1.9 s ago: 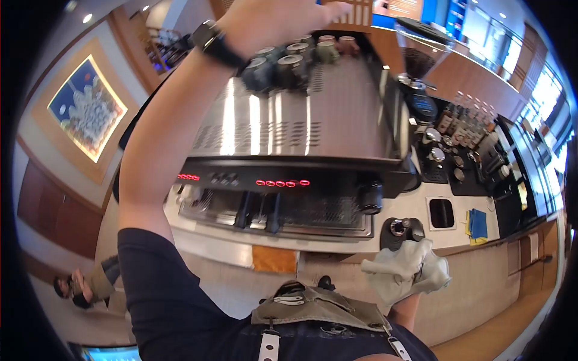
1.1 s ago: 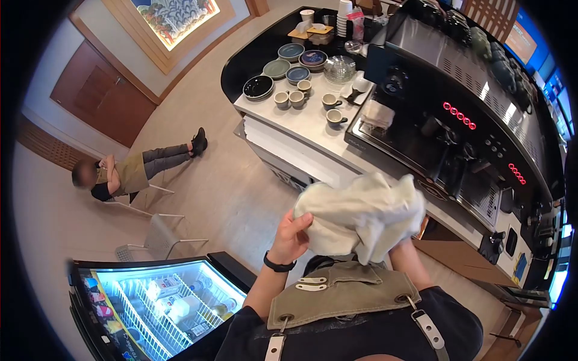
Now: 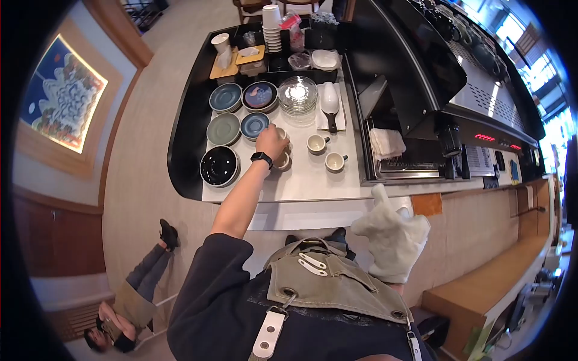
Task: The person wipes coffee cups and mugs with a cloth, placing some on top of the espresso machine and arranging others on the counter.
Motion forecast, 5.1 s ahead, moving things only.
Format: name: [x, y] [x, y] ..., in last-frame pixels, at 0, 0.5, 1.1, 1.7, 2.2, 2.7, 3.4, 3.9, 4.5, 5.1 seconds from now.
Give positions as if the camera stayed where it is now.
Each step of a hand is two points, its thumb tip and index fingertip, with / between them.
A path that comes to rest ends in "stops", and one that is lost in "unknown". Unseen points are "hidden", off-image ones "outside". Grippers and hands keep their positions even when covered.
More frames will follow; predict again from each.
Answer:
pale green cloth: [393, 236] [379, 237] [368, 238] [462, 299] [465, 279] [465, 246] [467, 212] [461, 211] [446, 212] [457, 212]
small sage green cup with cream interior: [281, 137] [297, 151] [362, 227] [463, 300] [471, 278] [464, 236] [476, 211] [460, 205] [432, 215] [468, 209]
left hand: [288, 140]/[274, 129] [293, 170]/[301, 131] [362, 217]/[373, 211] [480, 291]/[468, 295] [489, 264]/[484, 272] [476, 217]/[476, 230] [482, 196]/[481, 200] [472, 187]/[469, 189] [432, 200]/[434, 193] [471, 200]/[471, 198]
right hand: [389, 244]/[388, 230] [350, 242]/[365, 216] [348, 243]/[354, 232] [446, 299]/[452, 294] [450, 283]/[455, 280] [458, 253]/[459, 251] [457, 223]/[456, 220] [453, 222]/[457, 217] [447, 223]/[447, 222] [452, 223]/[451, 217]

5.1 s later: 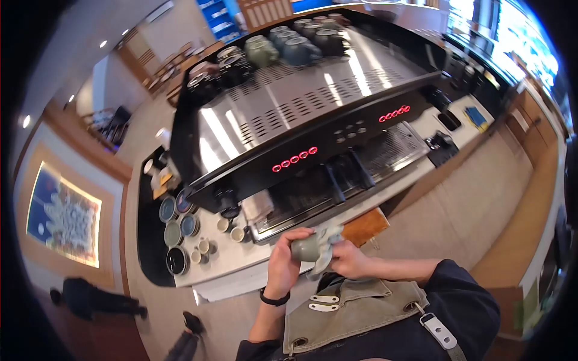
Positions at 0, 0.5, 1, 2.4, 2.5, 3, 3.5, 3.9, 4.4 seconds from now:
pale green cloth: [326, 246] [388, 227] [416, 208] [300, 310] [299, 318] [334, 303] [395, 276] [456, 233] [478, 223]
small sage green cup with cream interior: [305, 248] [390, 219] [413, 194] [268, 344] [271, 343] [303, 333] [393, 262] [476, 84] [373, 9]
left hand: [288, 243]/[304, 235] [385, 191]/[401, 200] [406, 192]/[410, 184] outside/[253, 320] [294, 359]/[258, 327] [333, 344]/[293, 315] [410, 270]/[392, 243] [486, 116]/[463, 53] [385, 10]/[366, 4]
right hand: [323, 261]/[315, 256] [385, 241]/[384, 233] [413, 219]/[412, 213] [291, 325]/[285, 306] [295, 330]/[286, 316] [333, 316]/[321, 298] [390, 265]/[388, 254] [462, 227]/[462, 215] [486, 217]/[484, 211]

